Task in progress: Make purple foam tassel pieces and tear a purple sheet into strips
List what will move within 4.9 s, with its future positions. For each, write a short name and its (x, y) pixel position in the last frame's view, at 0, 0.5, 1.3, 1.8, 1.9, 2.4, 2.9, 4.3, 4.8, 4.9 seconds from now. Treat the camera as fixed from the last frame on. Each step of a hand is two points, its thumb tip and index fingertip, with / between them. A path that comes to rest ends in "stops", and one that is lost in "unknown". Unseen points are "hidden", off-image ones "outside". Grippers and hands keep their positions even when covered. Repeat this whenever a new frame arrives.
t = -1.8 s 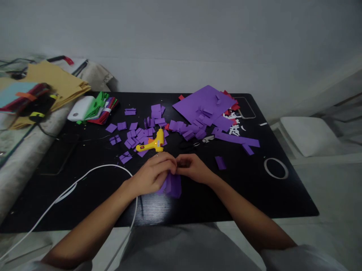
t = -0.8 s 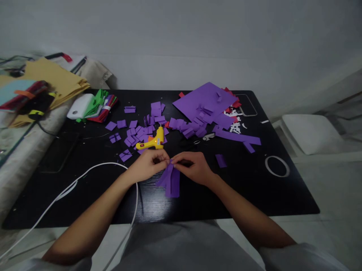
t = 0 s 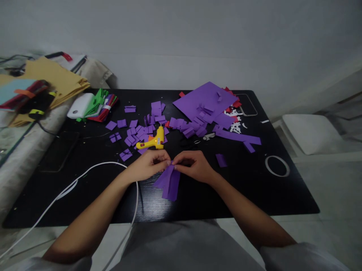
pleated purple foam piece: (170, 181) (171, 179) (173, 175) (174, 173) (175, 173) stops
left hand: (172, 162)/(168, 167) (165, 166)/(178, 169) (168, 166)/(173, 163) (169, 165)/(172, 160) (170, 166)/(172, 157) (170, 161)/(172, 161) (170, 161)/(169, 163) (169, 166)/(169, 163) stops
right hand: (173, 167)/(172, 165) (173, 167)/(173, 160) (175, 164)/(173, 160) (175, 162)/(175, 157) (176, 160)/(175, 155) (176, 162)/(175, 158) (175, 163)/(175, 158) (174, 164)/(175, 157) (173, 166)/(173, 160) (173, 167)/(174, 160)

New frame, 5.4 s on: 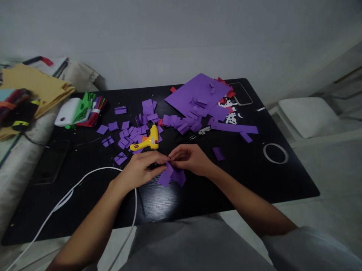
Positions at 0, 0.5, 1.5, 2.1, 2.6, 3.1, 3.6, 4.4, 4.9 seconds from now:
pleated purple foam piece: (171, 174) (173, 176) (171, 172) (173, 176) (172, 181) (173, 182) (170, 171) (172, 163) (169, 166)
left hand: (166, 166)/(169, 162) (166, 168)/(169, 165) (166, 166)/(167, 161) (167, 168)/(169, 164) (171, 175)/(169, 170) (171, 175)/(170, 171) (169, 167)/(167, 162) (163, 160)/(167, 153) (165, 162)/(163, 158)
right hand: (169, 167)/(169, 158) (169, 168)/(168, 159) (171, 163)/(170, 155) (171, 169)/(171, 165) (169, 174)/(171, 174) (173, 173)/(172, 173) (172, 154)/(169, 153) (172, 162)/(171, 158) (171, 162)/(170, 157)

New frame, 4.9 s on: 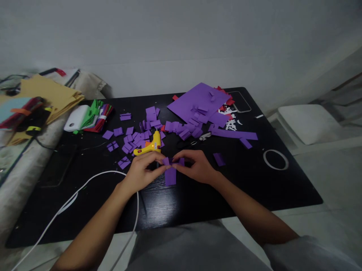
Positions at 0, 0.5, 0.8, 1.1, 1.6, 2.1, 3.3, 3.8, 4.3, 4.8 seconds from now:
pleated purple foam piece: (171, 170) (171, 159) (171, 158) (171, 163) (171, 155) (171, 157) (167, 158) (172, 155) stops
left hand: (168, 167)/(165, 163) (169, 162)/(163, 161) (168, 161)/(165, 152) (164, 160)/(167, 161) (162, 157)/(166, 156) (173, 161)/(166, 163) (168, 158)/(160, 165) (171, 160)/(167, 163) (168, 159)/(167, 163) (166, 157)/(165, 158)
right hand: (173, 166)/(173, 162) (172, 165)/(177, 155) (172, 164)/(176, 155) (175, 159)/(178, 150) (173, 157)/(173, 161) stops

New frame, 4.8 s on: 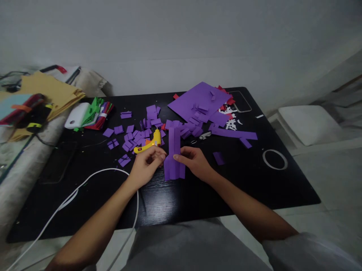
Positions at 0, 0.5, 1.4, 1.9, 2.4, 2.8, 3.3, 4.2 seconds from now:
pleated purple foam piece: (174, 154) (175, 157) (176, 155) (168, 159) (165, 158) (167, 159) (175, 157) (172, 160)
left hand: (166, 155)/(165, 156) (169, 158)/(168, 162) (166, 157)/(165, 159) (167, 157)/(163, 161) (167, 155)/(159, 162) (169, 156)/(164, 161) (171, 162)/(170, 163) (171, 160)/(170, 159)

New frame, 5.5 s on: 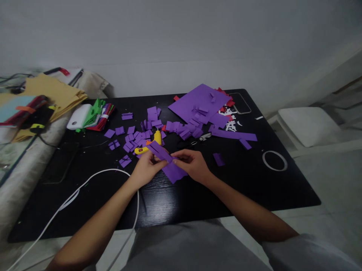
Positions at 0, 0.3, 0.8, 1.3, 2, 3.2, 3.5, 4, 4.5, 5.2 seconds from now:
left hand: (170, 160)/(167, 154) (170, 161)/(168, 153) (168, 161)/(166, 152) (169, 163)/(167, 153) (173, 165)/(170, 156) (172, 158)/(166, 155) (169, 157)/(163, 152) (170, 160)/(172, 159) stops

